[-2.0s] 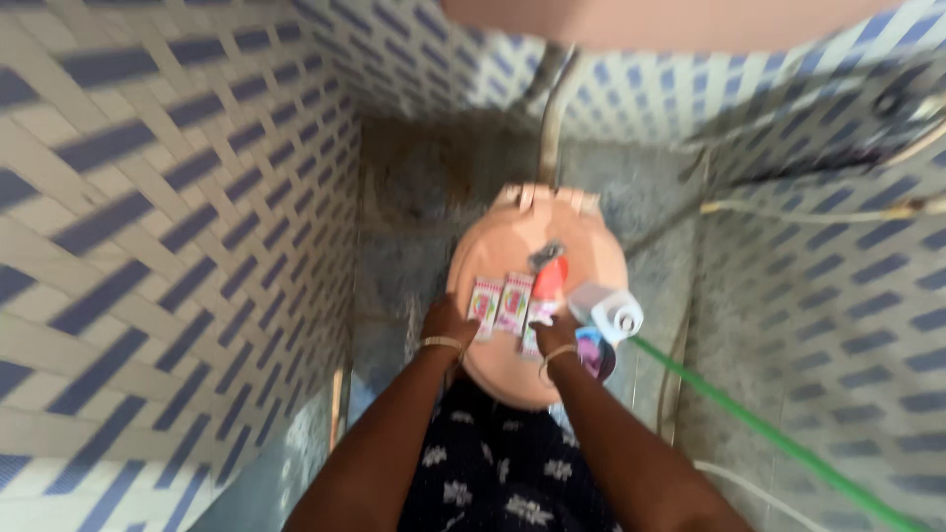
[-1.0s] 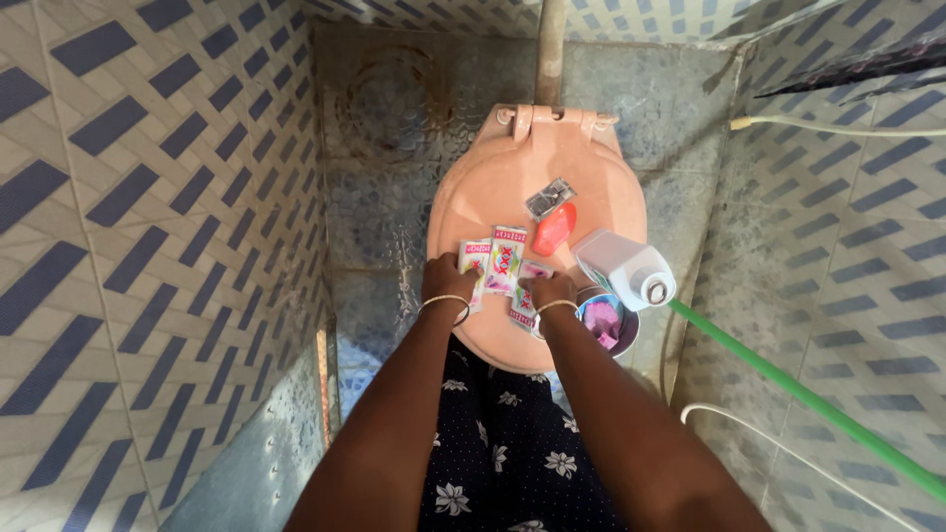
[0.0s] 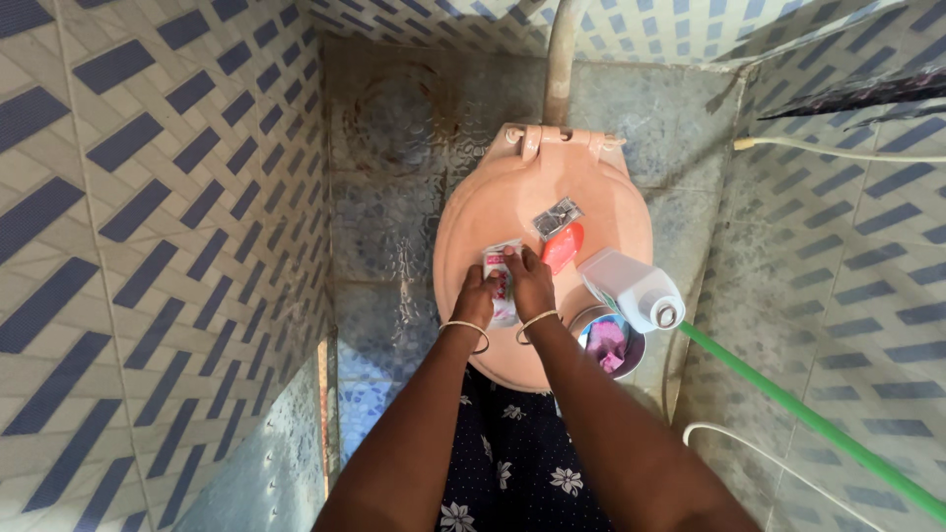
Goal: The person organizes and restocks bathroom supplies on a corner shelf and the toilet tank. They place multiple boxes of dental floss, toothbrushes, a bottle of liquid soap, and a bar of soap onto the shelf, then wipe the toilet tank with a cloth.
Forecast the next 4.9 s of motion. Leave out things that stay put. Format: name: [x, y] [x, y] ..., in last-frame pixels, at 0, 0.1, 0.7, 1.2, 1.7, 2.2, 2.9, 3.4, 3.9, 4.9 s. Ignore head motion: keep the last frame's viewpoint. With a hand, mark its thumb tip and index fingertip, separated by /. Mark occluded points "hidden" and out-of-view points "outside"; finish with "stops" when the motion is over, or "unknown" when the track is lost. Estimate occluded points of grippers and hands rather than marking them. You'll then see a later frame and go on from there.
bunch of pink and white packets: [500, 278] [497, 278] [487, 234] hidden hidden hidden hidden hidden hidden hidden
white bottle with green label: [631, 288] [631, 288] [631, 288] [631, 288] [631, 288] [631, 288] [631, 288] [631, 288] [599, 316] [610, 360]
left hand: [495, 270]/[493, 275] [487, 265]/[488, 268] [495, 296]/[437, 188] unknown
right hand: [508, 250]/[512, 253] [498, 252]/[511, 250] [492, 220]/[495, 203] unknown

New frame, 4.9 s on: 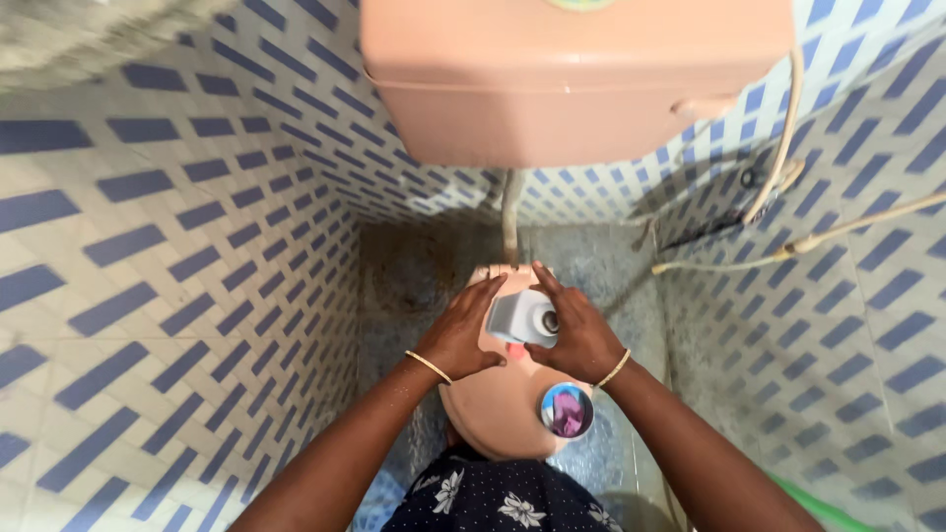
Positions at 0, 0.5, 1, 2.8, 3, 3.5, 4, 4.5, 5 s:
white bottle with green label: [523, 318] [343, 189] outside hidden hidden hidden hidden hidden hidden
orange-red soap bar: [516, 352] [516, 352] [516, 352] [516, 352] [516, 352] [516, 352] [524, 335] [526, 332] [521, 327]
left hand: [501, 362]/[500, 278] [401, 245]/[374, 118] outside unknown
right hand: [528, 351]/[538, 261] [399, 268]/[432, 78] outside [645, 385]/[651, 379] [606, 412]/[611, 406] [518, 364]/[538, 344] [517, 347]/[528, 332] [515, 348]/[529, 333] [506, 339]/[525, 324]

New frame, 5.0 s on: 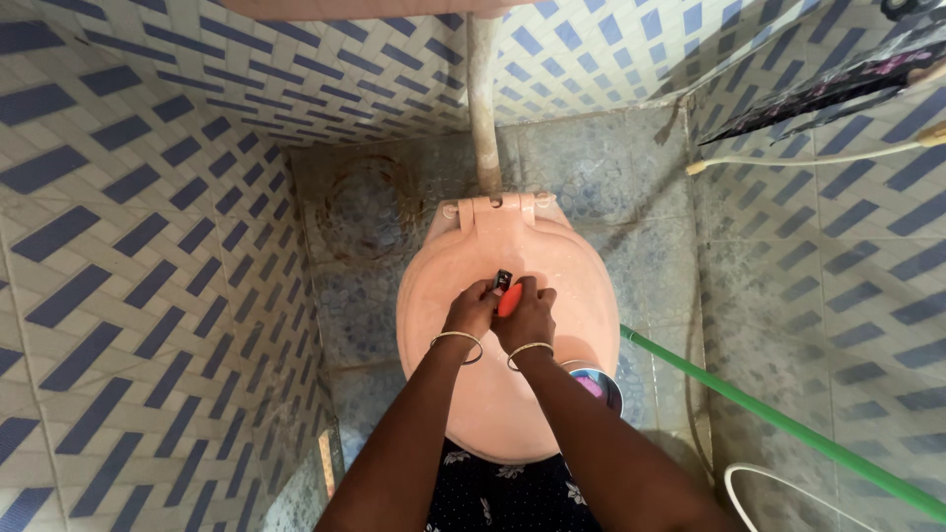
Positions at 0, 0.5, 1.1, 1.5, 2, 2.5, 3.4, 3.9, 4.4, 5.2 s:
orange-red soap bar: [510, 300] [537, 300] [536, 378] [239, 514] hidden hidden hidden hidden hidden hidden
small black and pink sachet: [503, 281] [502, 306] [479, 399] stops
left hand: [500, 293]/[500, 287] [496, 312]/[496, 301] [393, 357]/[386, 326] outside unknown
right hand: [493, 311]/[519, 287] [514, 314]/[538, 288] [556, 306]/[501, 306] [317, 308]/[299, 315] unknown

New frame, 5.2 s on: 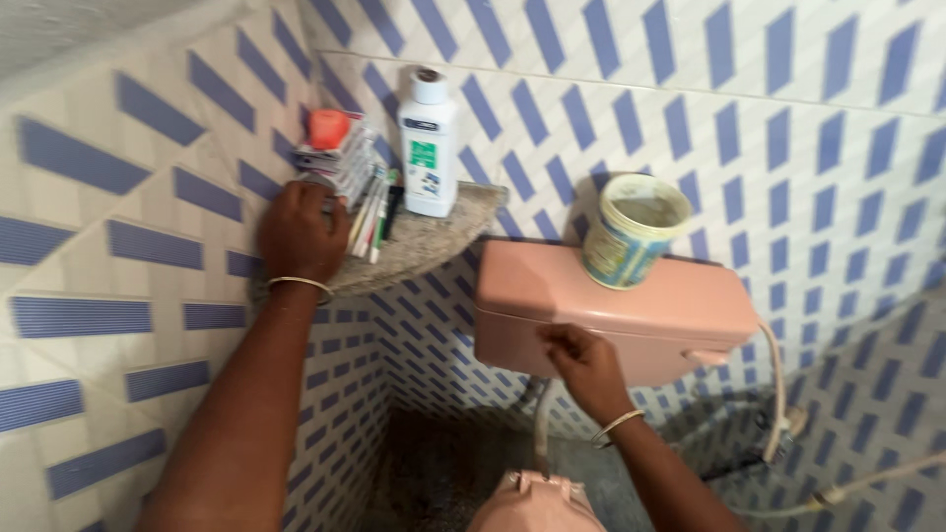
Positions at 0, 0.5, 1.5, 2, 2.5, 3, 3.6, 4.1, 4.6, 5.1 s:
cream and blue plastic tub: [634, 229] [629, 231] outside outside outside outside outside outside outside outside
left hand: [340, 204]/[328, 198] [344, 205]/[331, 205] [566, 379]/[568, 362] outside outside outside outside [569, 515]/[563, 491] [500, 498]/[489, 476] [543, 437]/[541, 409]
right hand: [548, 341]/[540, 325] [633, 257]/[651, 208] outside outside outside outside outside outside outside [590, 531]/[589, 529]

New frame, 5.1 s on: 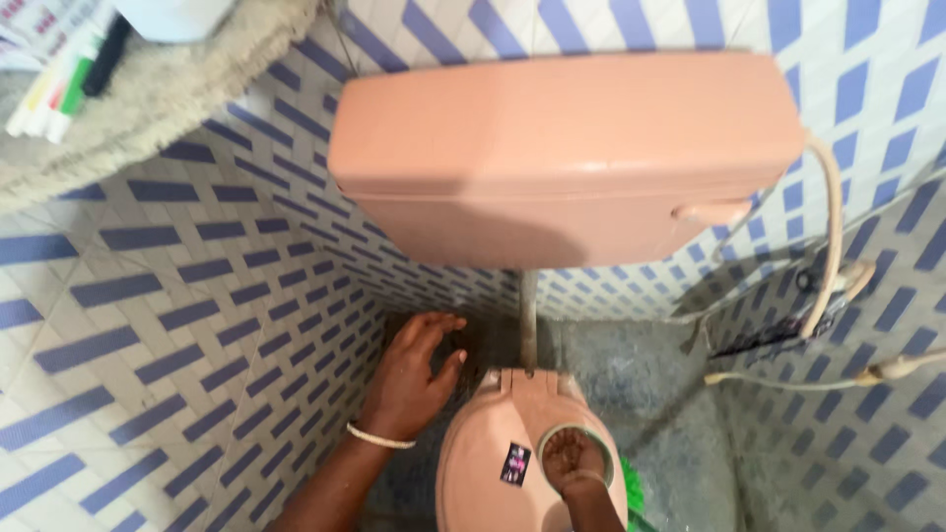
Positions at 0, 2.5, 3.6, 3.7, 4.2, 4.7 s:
steel bowl with blue soap: hidden [500, 481] [480, 395] [478, 393] [478, 381] [474, 395]
purple scrub cloth: hidden [496, 480] [500, 394] [620, 385] outside [377, 451]
right hand: [574, 426]/[572, 425] [475, 525]/[481, 520] [586, 330]/[573, 303] [674, 293]/[656, 263] [513, 407]/[487, 371] [424, 434]/[422, 404]

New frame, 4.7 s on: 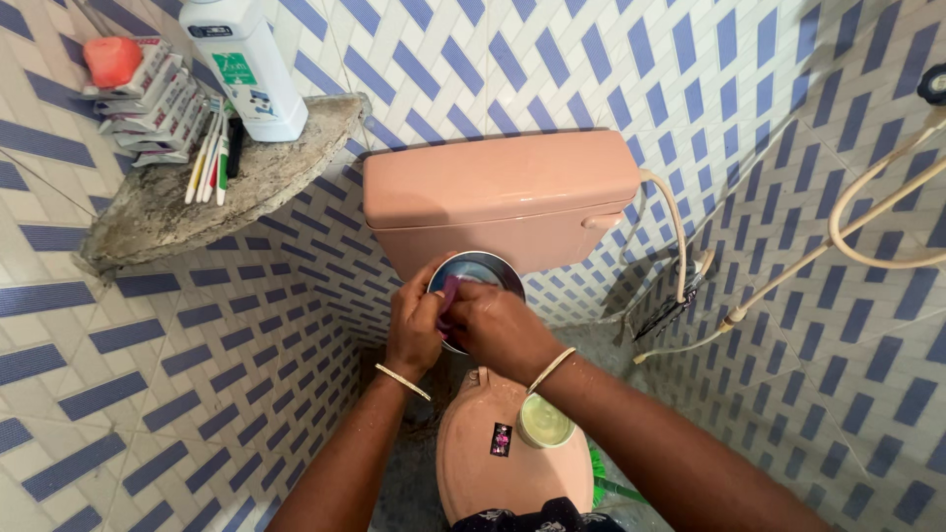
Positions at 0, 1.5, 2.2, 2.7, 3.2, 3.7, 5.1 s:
steel bowl with blue soap: [476, 299] [451, 445] [459, 432] stops
purple scrub cloth: [449, 296] [542, 437] [532, 431] [566, 227] [470, 190] [547, 179] [470, 193]
left hand: [437, 295]/[456, 259] [440, 466]/[421, 446] [417, 441]/[402, 421] [440, 255]/[423, 205] [448, 242]/[442, 174] [457, 248]/[441, 173] [460, 248]/[442, 171]
right hand: [449, 336]/[446, 320] [547, 432]/[546, 421] [539, 422]/[537, 416] [572, 224]/[565, 214] [430, 224]/[458, 179] [499, 201]/[532, 161] [456, 234]/[470, 183]

